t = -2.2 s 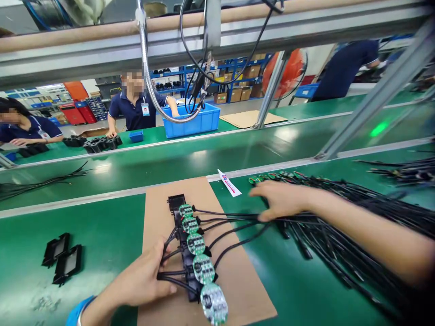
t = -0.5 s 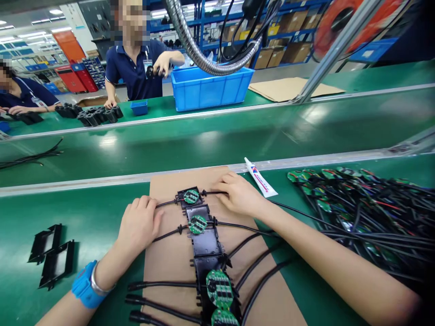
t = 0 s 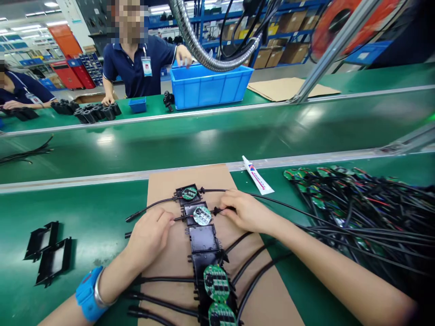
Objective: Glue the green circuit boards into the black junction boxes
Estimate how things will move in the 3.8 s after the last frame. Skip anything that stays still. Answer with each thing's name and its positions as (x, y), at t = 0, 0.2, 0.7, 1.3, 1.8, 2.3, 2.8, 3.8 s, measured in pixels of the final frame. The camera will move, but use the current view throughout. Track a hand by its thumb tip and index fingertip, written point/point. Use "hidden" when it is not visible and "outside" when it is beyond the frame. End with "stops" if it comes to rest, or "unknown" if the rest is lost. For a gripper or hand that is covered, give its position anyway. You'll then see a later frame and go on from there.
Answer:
round green circuit board with black cables: (216, 283) (216, 283) (216, 287) (206, 239) (200, 237) stops
round green circuit board with black cables: (222, 316) (222, 316) (222, 316) (222, 316) (222, 316) outside (211, 274) (209, 268)
round green circuit board with black cables: hidden hidden hidden hidden hidden hidden outside (223, 321)
left hand: (169, 221)/(172, 221) (168, 219)/(171, 219) (187, 281)/(190, 281) (179, 239)/(178, 242) (173, 243)/(175, 235) (190, 323)/(191, 321) (178, 270)/(173, 279) (170, 320)/(174, 324)
right hand: (225, 209)/(225, 213) (221, 207)/(221, 211) (217, 300)/(223, 291) (230, 234)/(223, 235) (227, 238)/(215, 230) outside (231, 267)/(227, 263) (271, 301)/(277, 323)

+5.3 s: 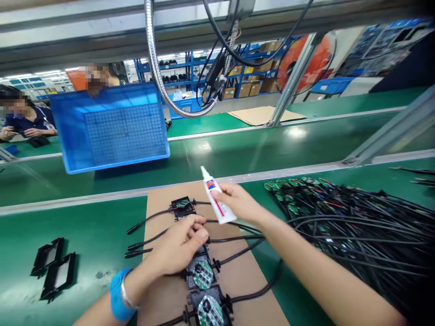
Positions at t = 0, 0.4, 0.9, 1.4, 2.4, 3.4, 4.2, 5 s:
white glue tube: (218, 197) (189, 204) (193, 214) (184, 212) (176, 180) (183, 183) (184, 179) (189, 195)
left hand: (204, 232)/(205, 231) (190, 219)/(192, 235) (192, 221)/(198, 226) (190, 217)/(193, 223) (185, 231)/(190, 215) (185, 231)/(190, 217) (185, 232)/(190, 217) (194, 256)/(198, 236)
right hand: (211, 192)/(214, 200) (195, 219)/(200, 232) (195, 222)/(199, 233) (198, 220)/(198, 223) (169, 164)/(174, 178) (175, 168)/(181, 182) (178, 166)/(183, 179) (180, 181)/(188, 197)

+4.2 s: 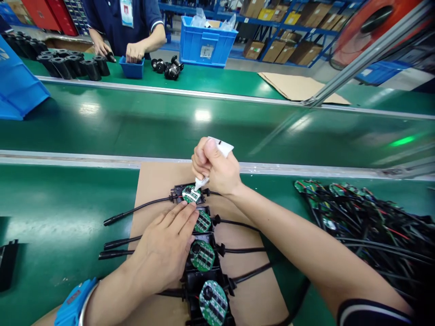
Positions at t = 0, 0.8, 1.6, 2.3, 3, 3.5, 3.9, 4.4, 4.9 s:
white glue tube: (212, 164) (222, 199) (228, 201) (227, 259) (239, 277) (236, 259) (276, 296) outside outside
left hand: (190, 237)/(199, 215) (201, 275)/(210, 245) (197, 272)/(209, 246) outside/(209, 293) (193, 324)/(208, 293) (189, 320)/(208, 293) outside/(211, 324) outside outside
right hand: (213, 136)/(210, 162) (216, 173)/(217, 200) (222, 177)/(221, 202) (222, 234)/(219, 259) (232, 258)/(233, 283) (228, 237)/(228, 262) (287, 285)/(268, 301) outside outside

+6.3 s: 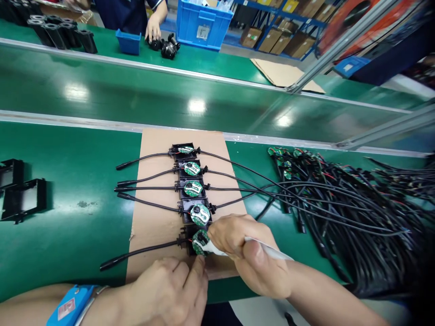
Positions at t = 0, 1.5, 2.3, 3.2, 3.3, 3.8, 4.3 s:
white glue tube: (245, 252) (209, 236) (252, 138) (255, 150) stops
left hand: (194, 287)/(208, 271) (205, 249)/(213, 239) (175, 235)/(181, 231) (188, 247)/(189, 247) (189, 245)/(189, 244) (184, 241)/(187, 242) (179, 241)/(190, 235)
right hand: (252, 247)/(245, 260) outside/(225, 291) (253, 139)/(255, 132) (244, 260)/(237, 269) (240, 258)/(232, 265) (219, 261)/(204, 245) (223, 264)/(203, 251)

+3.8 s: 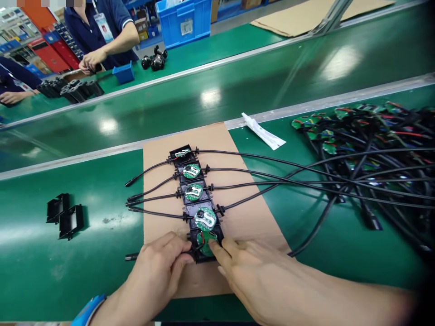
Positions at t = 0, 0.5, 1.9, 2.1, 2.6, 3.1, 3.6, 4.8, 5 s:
round green circuit board with black cables: (205, 218) (205, 218) (205, 218) (205, 218) (205, 218) (205, 218) (205, 219) (201, 210) (201, 213)
round green circuit board with black cables: (207, 243) (207, 242) (211, 237) (211, 236) (209, 236) (205, 239) (215, 261) stops
black plastic junction box: (206, 244) (206, 244) (214, 243) (214, 244) (213, 243) (206, 245) (218, 262) stops
left hand: (187, 251)/(192, 251) (181, 251)/(194, 244) (194, 270)/(222, 244) (204, 274)/(222, 241) (205, 274)/(222, 245) (186, 245)/(192, 247) (178, 218)/(179, 218) (184, 213)/(186, 224) (179, 216)/(183, 225)
right hand: (233, 272)/(215, 254) (239, 277)/(215, 260) (239, 243)/(237, 250) (235, 240)/(237, 248) (235, 236)/(240, 250) (195, 272)/(193, 255) (234, 206)/(230, 208) (218, 225)/(208, 214) (219, 225)/(207, 217)

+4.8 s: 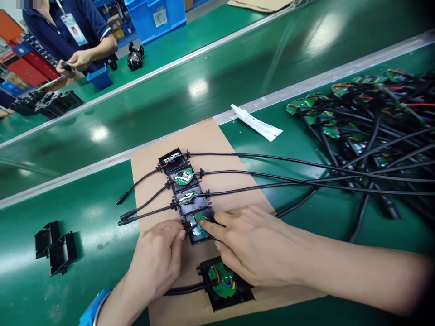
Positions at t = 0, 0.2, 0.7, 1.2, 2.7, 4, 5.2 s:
left hand: (180, 231)/(184, 242) (176, 233)/(182, 242) (182, 254)/(194, 226) (196, 245)/(195, 225) (195, 249)/(214, 226) (165, 211)/(173, 212) (169, 203)/(177, 206)
right hand: (220, 241)/(207, 227) (220, 241)/(207, 231) (221, 239)/(206, 228) (223, 231)/(214, 226) (234, 224)/(233, 227) (215, 201)/(218, 208) (204, 208)/(197, 204)

